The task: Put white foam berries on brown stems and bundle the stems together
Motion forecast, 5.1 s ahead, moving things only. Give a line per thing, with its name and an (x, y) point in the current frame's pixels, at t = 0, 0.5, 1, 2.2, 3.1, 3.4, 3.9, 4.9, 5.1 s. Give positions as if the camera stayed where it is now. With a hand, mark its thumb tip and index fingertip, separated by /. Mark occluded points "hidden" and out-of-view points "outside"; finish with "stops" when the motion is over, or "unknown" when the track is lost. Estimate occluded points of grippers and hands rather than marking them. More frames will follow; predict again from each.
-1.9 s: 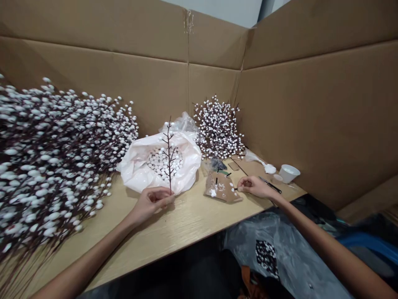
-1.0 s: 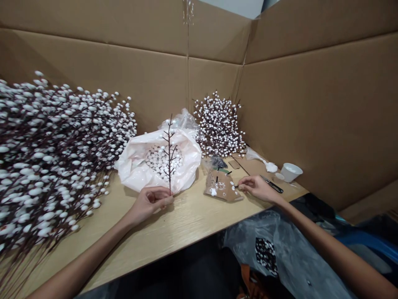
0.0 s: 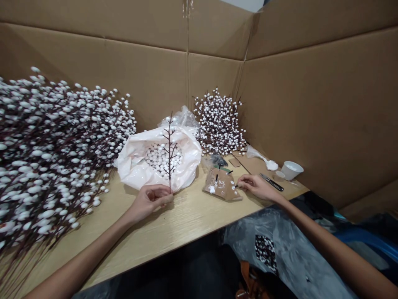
brown branched stem: (169, 153) (170, 153) (170, 153) (172, 155) (154, 153) (157, 153) stops
small black glue applicator stick: (236, 186) (237, 186) (237, 185) (236, 178) (165, 156) (163, 160) (164, 162) (169, 158) (166, 162)
left hand: (174, 198)/(172, 196) (175, 198)/(173, 196) (175, 198)/(173, 196) (175, 197)/(173, 196) (170, 188)/(166, 187) stops
right hand: (237, 183)/(238, 188) (237, 183)/(238, 188) (237, 181)/(239, 188) (237, 176)/(238, 180) (168, 155)/(167, 157) (169, 160)/(166, 163) (170, 161)/(167, 165) (174, 157)/(172, 160) (171, 160)/(169, 163)

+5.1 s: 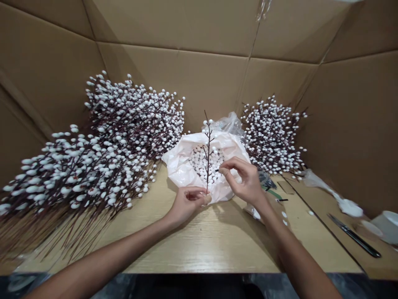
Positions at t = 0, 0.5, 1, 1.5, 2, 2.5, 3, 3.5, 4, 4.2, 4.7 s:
brown branched stem: (208, 155) (208, 155) (209, 156) (217, 157) (220, 156) (220, 157) (220, 157) (220, 156) (225, 159) (225, 159) (229, 163)
small black glue applicator stick: (218, 170) (218, 170) (225, 164) (241, 152) (246, 151) (241, 150) (239, 151) (241, 150) (260, 147) (255, 146) (254, 146)
left hand: (214, 197)/(210, 195) (213, 198)/(210, 195) (213, 198)/(210, 195) (217, 203)/(213, 200) (218, 204)/(215, 200) (217, 204)/(214, 201) (219, 204)/(215, 201) (218, 204)/(215, 200) (220, 205)/(215, 206) (219, 206)/(215, 206) (219, 209)/(216, 206)
right hand: (224, 170)/(221, 172) (223, 169)/(221, 173) (229, 163)/(229, 164) (246, 150)/(244, 152) (251, 149)/(249, 151) (247, 152)/(247, 150) (243, 153)/(244, 152) (245, 152)/(246, 151) (267, 146)/(268, 144) (260, 148)/(260, 146) (259, 148)/(260, 146)

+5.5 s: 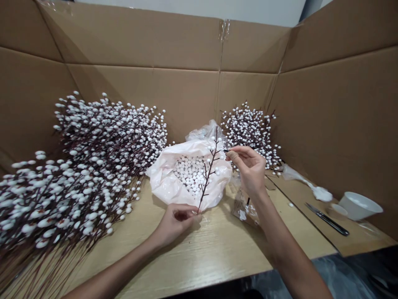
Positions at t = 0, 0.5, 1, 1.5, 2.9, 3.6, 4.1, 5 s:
small black glue applicator stick: (226, 152) (227, 151) (226, 151) (226, 151) (227, 115) (237, 115) (235, 114) (229, 118)
right hand: (229, 154)/(231, 151) (229, 154)/(231, 151) (228, 155)/(231, 151) (229, 155)/(231, 151) (227, 110)/(231, 114) (238, 110)/(241, 111) (238, 113)/(240, 112) (234, 119)/(236, 118)

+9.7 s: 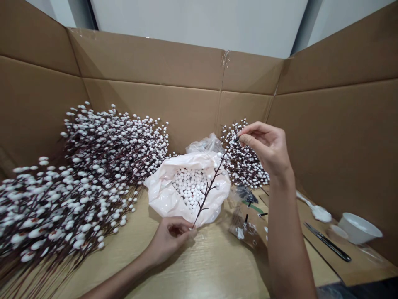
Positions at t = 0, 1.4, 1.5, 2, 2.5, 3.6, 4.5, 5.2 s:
brown branched stem: (210, 187) (208, 186) (208, 186) (208, 186) (208, 186) (209, 185) (206, 180) (201, 176)
small black glue applicator stick: (238, 137) (235, 139) (235, 139) (235, 139) (236, 138) (267, 126) (275, 237) (275, 239)
right hand: (241, 137)/(241, 137) (239, 139)/(239, 139) (239, 139)/(239, 139) (239, 139)/(238, 139) (240, 139)/(240, 139) (275, 130)/(280, 125) (278, 238)/(279, 240) (253, 223)/(246, 217)

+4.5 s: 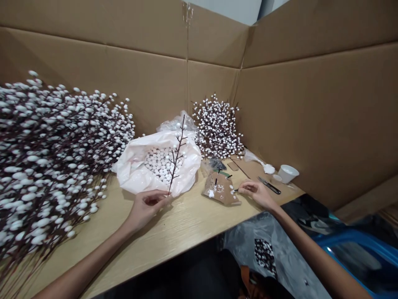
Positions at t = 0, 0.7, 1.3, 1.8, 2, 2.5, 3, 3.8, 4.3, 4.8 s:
brown branched stem: (177, 155) (171, 151) (159, 151) (155, 141) (158, 132) (177, 135) (180, 134) (177, 133) (157, 134) (153, 141)
white foam berry: hidden hidden hidden hidden hidden hidden hidden (167, 161) (159, 165) (158, 164)
left hand: (173, 199)/(171, 195) (171, 199)/(170, 195) (164, 199)/(164, 195) (164, 193)/(162, 188) (163, 190)/(156, 192) (161, 177)/(161, 172) (164, 172)/(170, 174) (164, 160)/(164, 154) (152, 165)/(154, 156) (155, 167)/(155, 160)
right hand: (238, 190)/(239, 192) (218, 182)/(214, 179) (158, 177)/(157, 179) (154, 166)/(157, 172) (160, 153)/(163, 162) (176, 148)/(177, 155) (180, 148)/(181, 155) (179, 149)/(180, 156) (169, 158)/(173, 167) (167, 162)/(170, 173)

